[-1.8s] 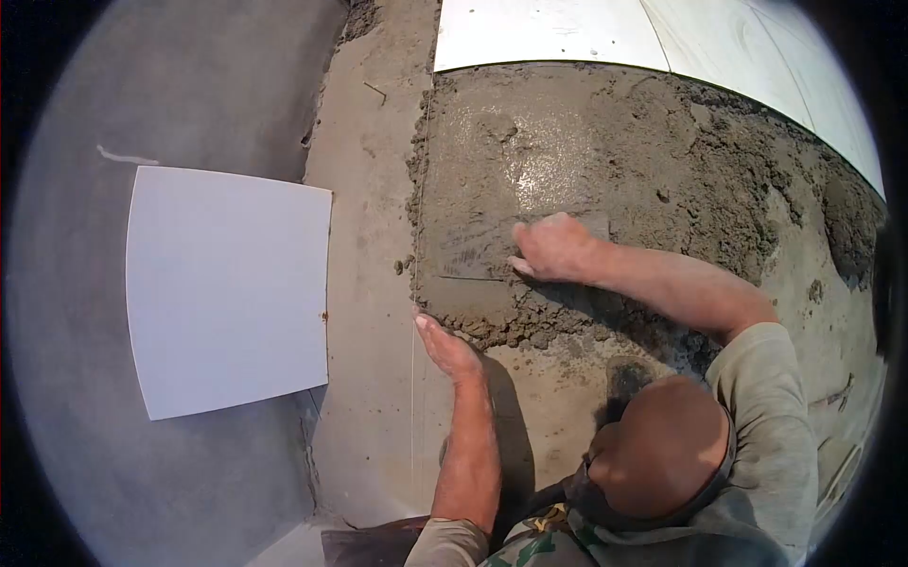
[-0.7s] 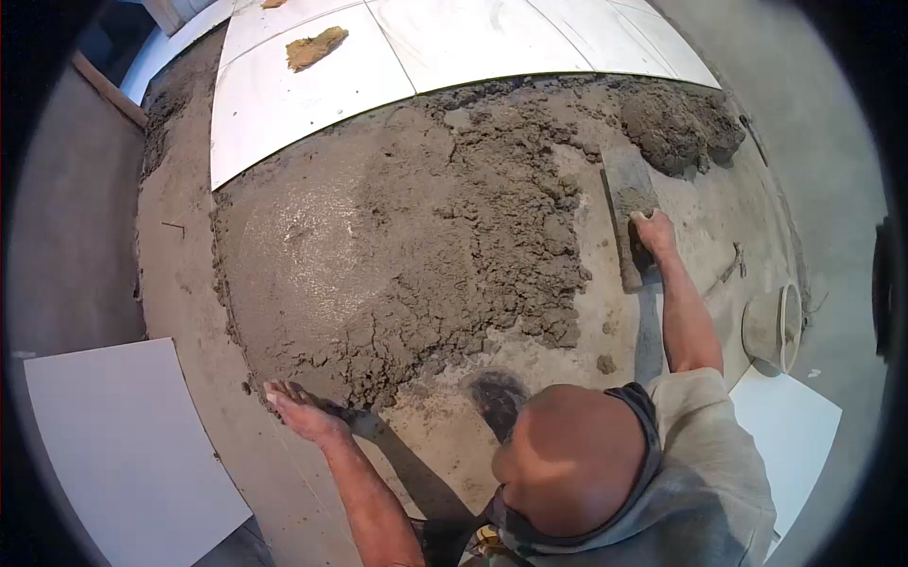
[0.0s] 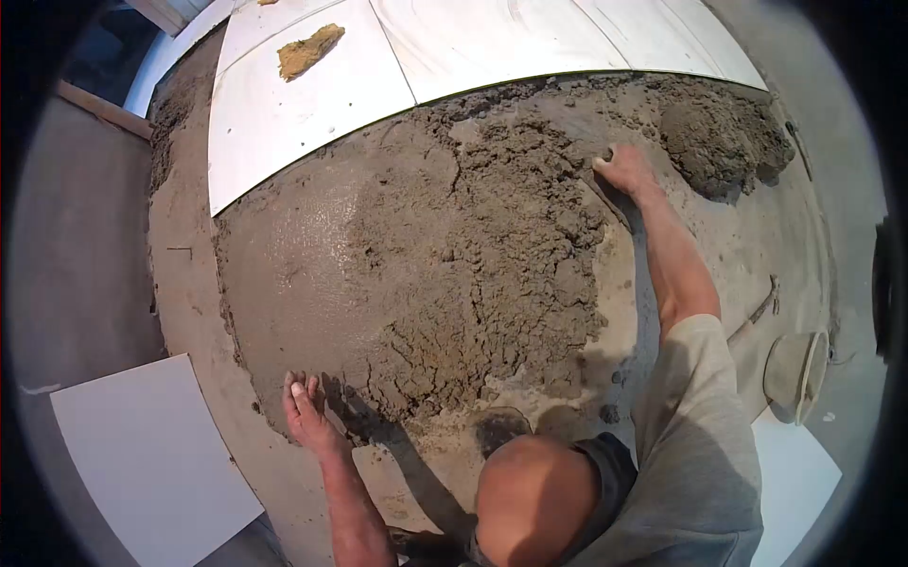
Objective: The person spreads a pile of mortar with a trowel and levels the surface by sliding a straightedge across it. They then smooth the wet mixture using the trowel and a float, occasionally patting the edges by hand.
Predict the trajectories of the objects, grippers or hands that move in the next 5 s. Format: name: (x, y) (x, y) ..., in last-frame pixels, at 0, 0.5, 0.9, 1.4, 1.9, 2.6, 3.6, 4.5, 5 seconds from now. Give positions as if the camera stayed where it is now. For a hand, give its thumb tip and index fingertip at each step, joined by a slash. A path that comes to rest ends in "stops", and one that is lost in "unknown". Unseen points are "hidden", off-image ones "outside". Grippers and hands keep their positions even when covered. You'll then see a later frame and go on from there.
long mortar-covered trowel: (607, 173) (613, 230) (624, 269) (546, 332) (537, 383) (441, 359) (380, 317) (371, 394) (399, 288)
left hand: (291, 386)/(288, 373) (330, 327)/(325, 309) (331, 346)/(326, 314) (247, 379)/(245, 359) (245, 400)/(248, 384) (270, 396)/(272, 380) (260, 381)/(262, 362) (244, 317)/(246, 294) (210, 347)/(210, 326)
right hand: (598, 162)/(612, 156) (603, 215)/(614, 211) (642, 252)/(647, 259) (576, 314)/(587, 313) (553, 368)/(570, 364) (462, 370)/(488, 351) (389, 328)/(406, 307) (363, 405)/(381, 395) (399, 308)/(429, 297)

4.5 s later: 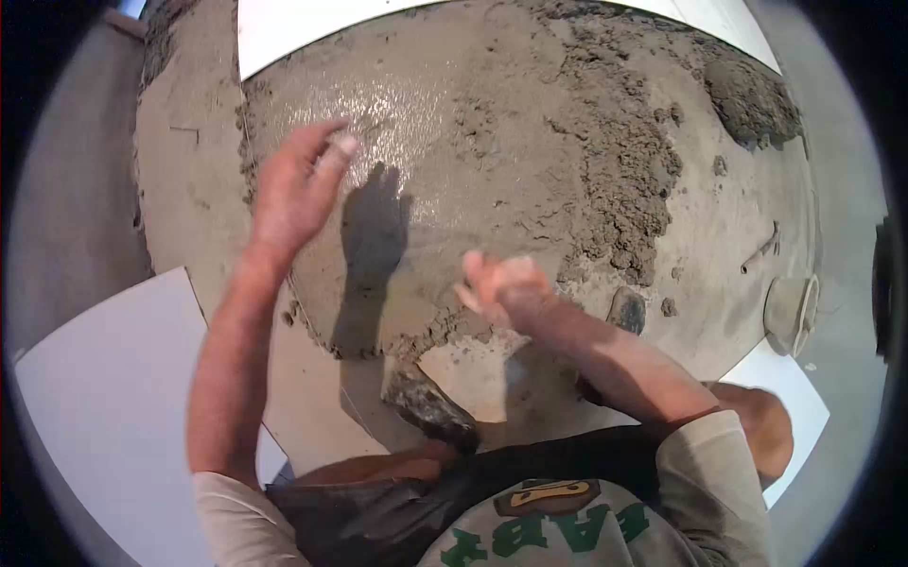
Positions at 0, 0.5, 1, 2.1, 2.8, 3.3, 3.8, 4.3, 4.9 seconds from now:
long mortar-covered trowel: (475, 272) (535, 144) (474, 122) (509, 169) (487, 238) (458, 198) (443, 177) (391, 88) (364, 37)
left hand: (352, 147)/(343, 125) (280, 197)/(275, 171) (303, 164)/(299, 143) (224, 187)/(214, 179) unknown
right hand: (467, 286)/(487, 272) (535, 164)/(566, 157) (482, 141)/(512, 128) (531, 206)/(550, 189) (490, 261)/(505, 250) (468, 219)/(490, 206) (456, 194)/(474, 177) (404, 109)/(432, 100) (375, 52)/(402, 47)

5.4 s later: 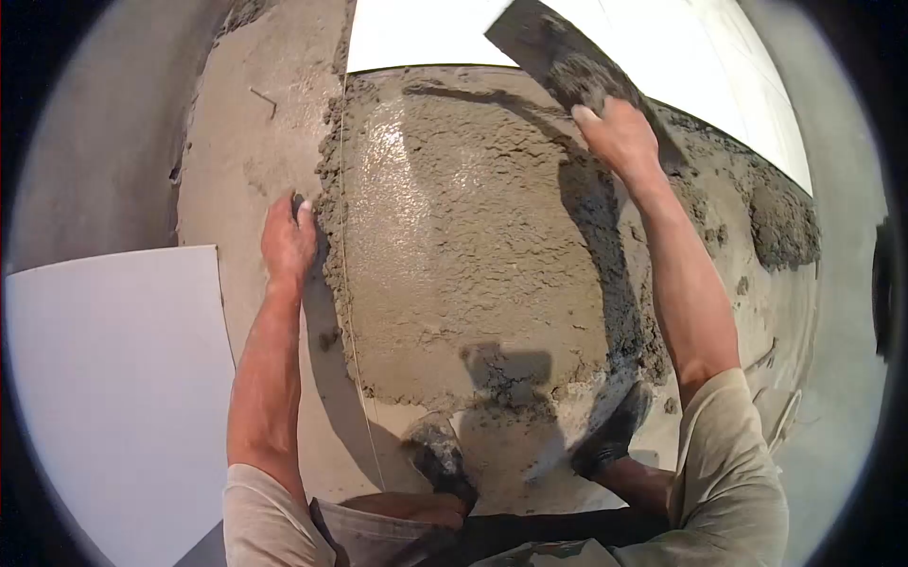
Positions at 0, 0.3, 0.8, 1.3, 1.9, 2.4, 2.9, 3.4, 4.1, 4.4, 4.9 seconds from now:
long mortar-covered trowel: (582, 78) (628, 207) (548, 183) (467, 166) (404, 170) (394, 176) (445, 204) (382, 169) (477, 159) (546, 160) (610, 170)
left hand: (304, 206)/(290, 191) (303, 210)/(286, 194) (295, 215)/(278, 199) (295, 221)/(277, 204) (299, 225)/(281, 207) (301, 229)/(284, 209) (301, 232)/(284, 211) (306, 232)/(288, 211) stops
right hand: (579, 114)/(600, 133) (635, 190)/(638, 217) (561, 150)/(557, 175) (475, 137)/(472, 160) (397, 139)/(397, 169) (380, 160)/(390, 170) (426, 165)/(448, 195) (364, 137)/(387, 153) (465, 131)/(483, 148) (536, 137)/(550, 152) (607, 139)/(607, 169)

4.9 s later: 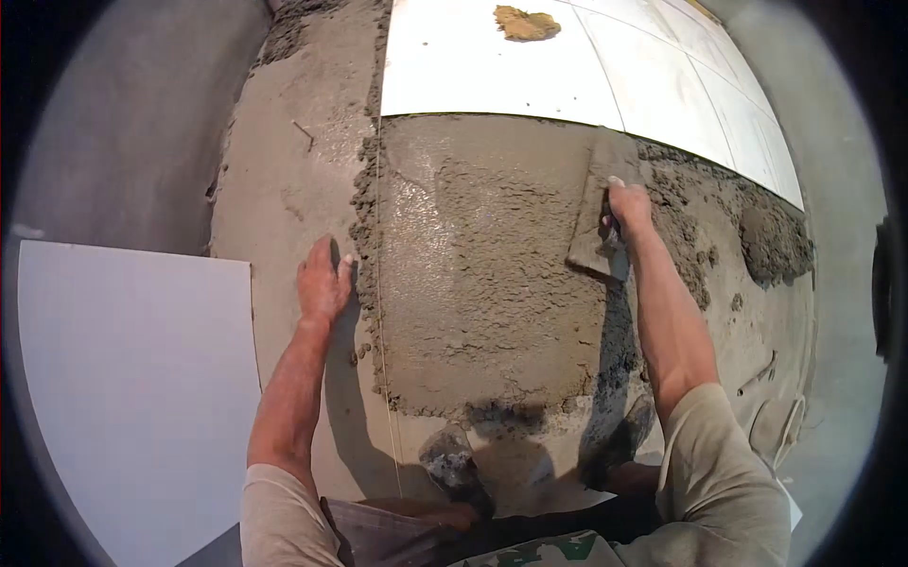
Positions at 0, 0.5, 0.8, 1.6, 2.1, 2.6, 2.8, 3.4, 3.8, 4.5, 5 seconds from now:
long mortar-covered trowel: (606, 203) (433, 201) (426, 206) (488, 215) (462, 160) (473, 335) (486, 387) (572, 349) (601, 231) (640, 205) (601, 202)
left hand: (346, 259)/(327, 238) (343, 260)/(325, 238) (340, 260)/(322, 238) (340, 258)/(322, 240) (331, 265)/(320, 240) (336, 251)/(323, 238) (346, 262)/(333, 254) (345, 276)/(336, 269) (337, 276)/(331, 263) (338, 290)/(334, 266) (338, 296)/(332, 263)
right hand: (602, 176)/(603, 202) (422, 169)/(433, 199) (409, 176)/(424, 196) (500, 205)/(521, 203) (468, 139)/(484, 140) (475, 331)/(495, 327) (491, 389)/(505, 382) (576, 366)/(593, 347) (597, 239)/(615, 236) (643, 188)/(658, 204) (595, 183)/(607, 197)

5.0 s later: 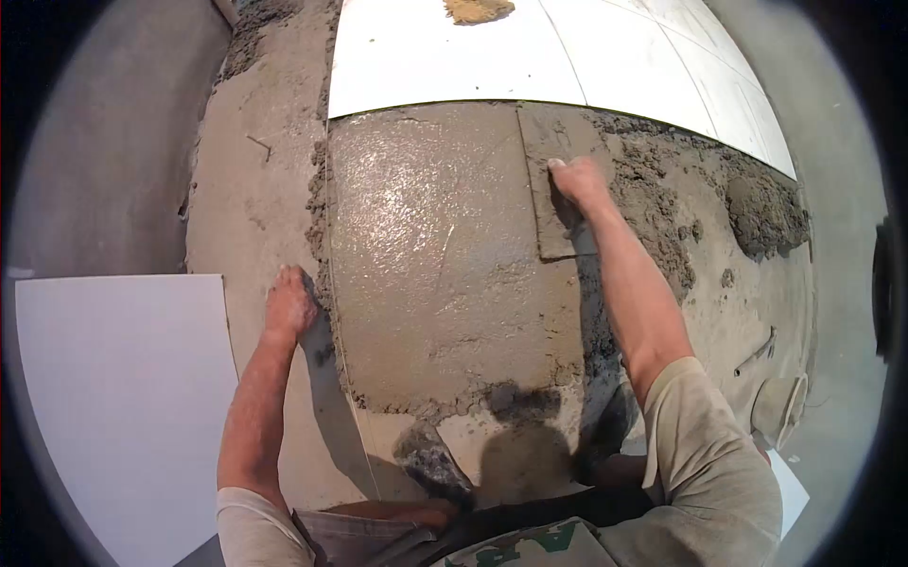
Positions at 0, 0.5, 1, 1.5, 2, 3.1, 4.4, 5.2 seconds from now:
long mortar-covered trowel: (560, 181) (442, 192) (402, 199) (363, 209) (469, 96) (428, 56) (411, 124) (440, 149)
right hand: (550, 162)/(568, 176) (437, 170)/(461, 174) unknown

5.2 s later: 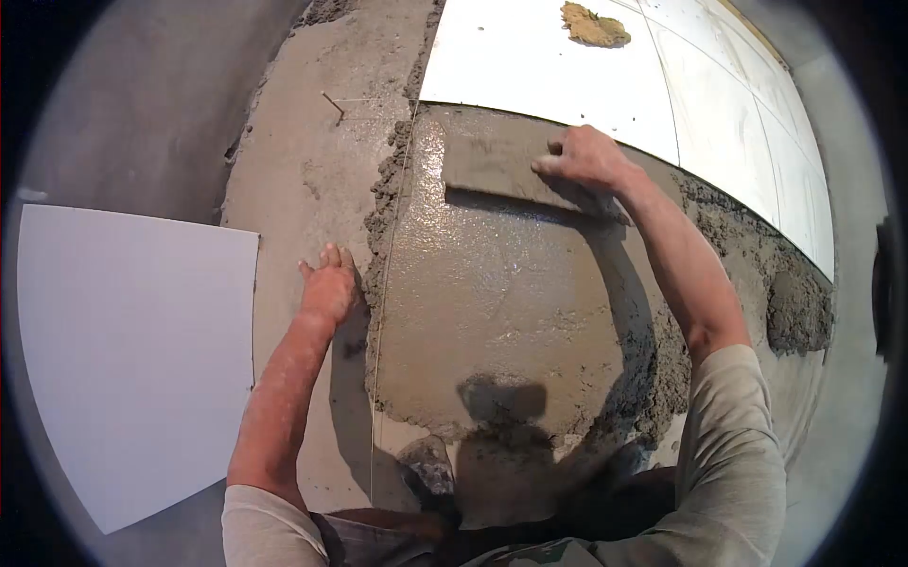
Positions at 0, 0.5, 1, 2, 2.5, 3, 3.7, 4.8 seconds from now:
long mortar-covered trowel: (536, 173) (513, 168) (489, 347) (650, 339) (561, 352) (585, 453) (696, 470) (725, 408)
left hand: (344, 288)/(340, 250) (338, 290)/(342, 253) (333, 273)/(347, 239) (333, 279)/(334, 240) (336, 270)/(332, 230) (360, 270)/(357, 226) (371, 253)/(375, 212) (401, 225)/(399, 176)
right hand: (540, 164)/(557, 161) (513, 156)/(537, 157) (486, 344)/(511, 332) (656, 325)/(664, 322) (565, 350)/(580, 344) (589, 464)/(602, 448) (693, 478)/(690, 480) (734, 409)/(726, 419)

